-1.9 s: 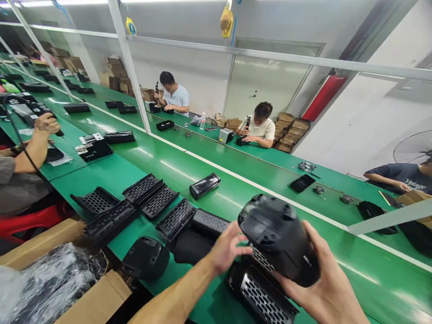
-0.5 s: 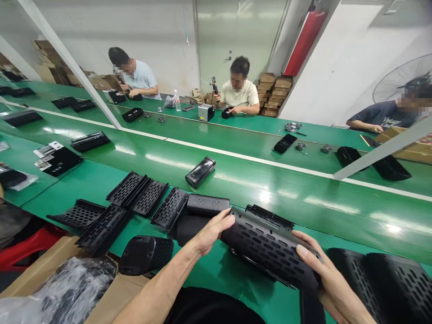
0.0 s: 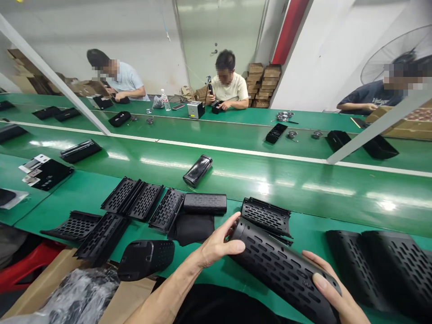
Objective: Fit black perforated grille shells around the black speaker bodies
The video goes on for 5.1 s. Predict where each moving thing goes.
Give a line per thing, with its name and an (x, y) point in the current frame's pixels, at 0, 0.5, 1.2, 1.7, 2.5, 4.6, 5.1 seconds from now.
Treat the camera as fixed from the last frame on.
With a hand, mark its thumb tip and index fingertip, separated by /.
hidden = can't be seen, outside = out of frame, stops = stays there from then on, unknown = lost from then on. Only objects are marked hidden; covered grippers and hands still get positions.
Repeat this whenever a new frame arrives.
black speaker with perforated grille: (283, 273) (286, 270) (277, 264) (310, 288) (304, 286) (301, 178) (305, 181)
left hand: (243, 243)/(242, 214) (234, 243)/(233, 217) (236, 242)/(233, 218) (248, 256)/(246, 236) (253, 265)/(249, 228) (205, 185)/(200, 185) (228, 170)/(221, 165)
right hand: (316, 265)/(306, 252) (323, 284)/(308, 272) (306, 282)/(323, 286) outside/(311, 288) (319, 310)/(302, 289) (306, 193)/(311, 192) unknown

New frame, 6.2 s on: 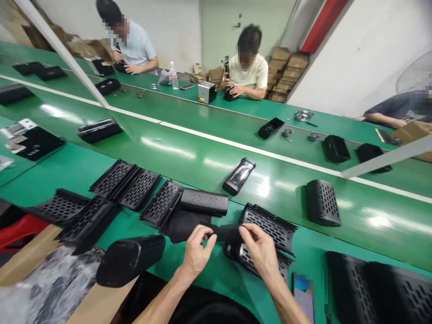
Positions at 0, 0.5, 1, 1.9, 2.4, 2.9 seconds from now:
black perforated grille shell: (270, 226) (270, 226) (272, 220) (257, 245) stops
black fabric sheet: (226, 234) (272, 235) (274, 232) (261, 248) (260, 248) (261, 245)
left hand: (213, 235)/(213, 236) (254, 218)/(243, 215) (252, 220)/(242, 214) (233, 221)/(225, 227) (234, 220)/(225, 228) (233, 222)/(227, 224)
right hand: (241, 228)/(239, 231) (288, 233)/(290, 238) (290, 230)/(292, 231) (281, 245)/(285, 247) (280, 243)/(284, 247) (289, 243)/(285, 241)

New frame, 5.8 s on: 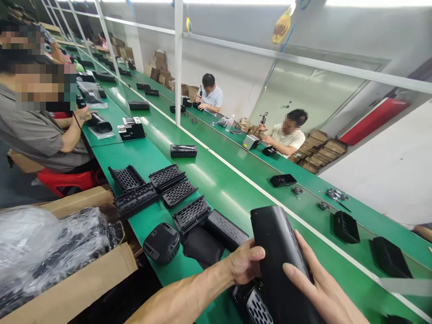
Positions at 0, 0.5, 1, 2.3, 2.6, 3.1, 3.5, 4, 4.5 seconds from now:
black speaker body: (282, 265) (305, 267) (322, 292) (329, 319) (298, 309) outside outside outside outside
left hand: (263, 251)/(279, 243) (275, 246)/(280, 227) (272, 253)/(279, 216) (271, 283)/(267, 237) (259, 259)/(250, 259) (244, 283)/(236, 276) outside/(250, 273) (245, 295)/(246, 274) (252, 296)/(249, 278)
right hand: (288, 261)/(296, 232) (303, 299)/(344, 290) outside/(367, 307) outside/(357, 322) outside/(308, 322) outside outside outside outside

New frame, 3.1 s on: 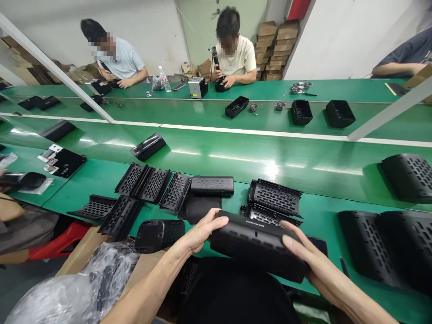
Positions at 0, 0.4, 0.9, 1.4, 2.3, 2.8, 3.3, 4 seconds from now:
black speaker body: (260, 234) (269, 240) (267, 230) (272, 235) (310, 161) (311, 162) (313, 165) (313, 165)
black perforated grille shell: (258, 250) (267, 259) (266, 248) (272, 237) (312, 160) (313, 162) (315, 165) (315, 165)
black fabric sheet: (200, 209) (200, 209) (200, 209) (200, 209) (200, 209) (200, 209) (202, 208) (273, 229)
left hand: (228, 220)/(226, 217) (232, 253)/(229, 211) (230, 229)/(232, 211) (238, 225)/(237, 211) (241, 189)/(243, 192) (210, 224)/(212, 229) (215, 215)/(216, 219) (251, 214)/(246, 218)
right hand: (284, 236)/(281, 222) (295, 261)/(299, 225) (297, 251)/(292, 230) (304, 244)/(298, 230) (335, 171)/(326, 171) unknown

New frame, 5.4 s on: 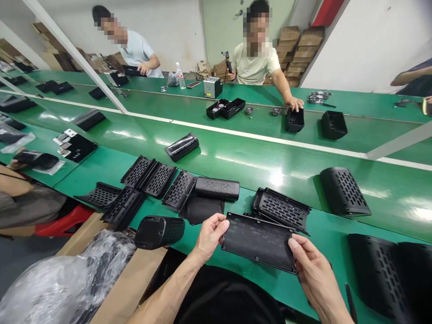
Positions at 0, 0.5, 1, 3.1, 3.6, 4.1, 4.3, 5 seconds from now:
black speaker body: (159, 231) (159, 231) (159, 231) (246, 205) (255, 213) (254, 201) (248, 214) (257, 225)
black perforated grille shell: (258, 241) (238, 256) hidden hidden hidden hidden hidden (253, 238)
black fabric sheet: (258, 243) (218, 265) hidden hidden hidden hidden hidden hidden
left hand: (230, 220)/(226, 225) (178, 221)/(200, 239) unknown
right hand: (290, 240)/(289, 238) (270, 236)/(270, 231) (175, 244)/(184, 211) unknown

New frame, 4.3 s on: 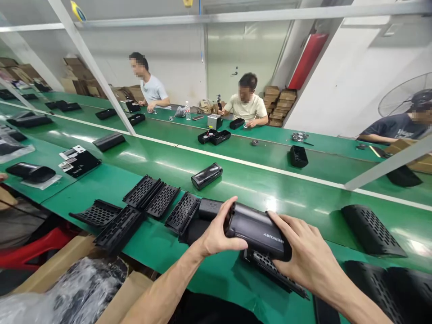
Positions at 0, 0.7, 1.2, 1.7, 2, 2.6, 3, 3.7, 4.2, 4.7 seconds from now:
black speaker body: (259, 232) (267, 245) (274, 258) (295, 228) (303, 191) (312, 201) stops
black perforated grille shell: hidden (268, 257) (276, 258) (296, 226) (305, 190) (314, 201) stops
black perforated grille shell: (277, 273) (277, 273) (277, 273) (277, 273) (277, 273) (277, 273) (277, 273) (281, 262) (272, 262) (269, 261)
black fabric sheet: (198, 231) (198, 231) (198, 231) (198, 231) (198, 231) (211, 228) (265, 248) (287, 262) (280, 255) (277, 254)
left hand: (238, 245)/(232, 199) (238, 225)/(235, 216) (243, 234)/(240, 225) (245, 207)/(241, 199) (219, 224)/(215, 233) (221, 242)/(219, 249) (248, 251)/(246, 252) (258, 247)/(252, 251) (253, 238)/(242, 242) (246, 234)/(240, 240)
right hand: (280, 252)/(271, 215) (297, 247)/(291, 240) (300, 260)/(291, 260) (319, 240)/(305, 241) (311, 199)/(311, 205) (267, 237)/(266, 236) (273, 254)/(276, 265) (301, 273)/(303, 279) (295, 268)/(298, 274) (295, 266)/(297, 272)

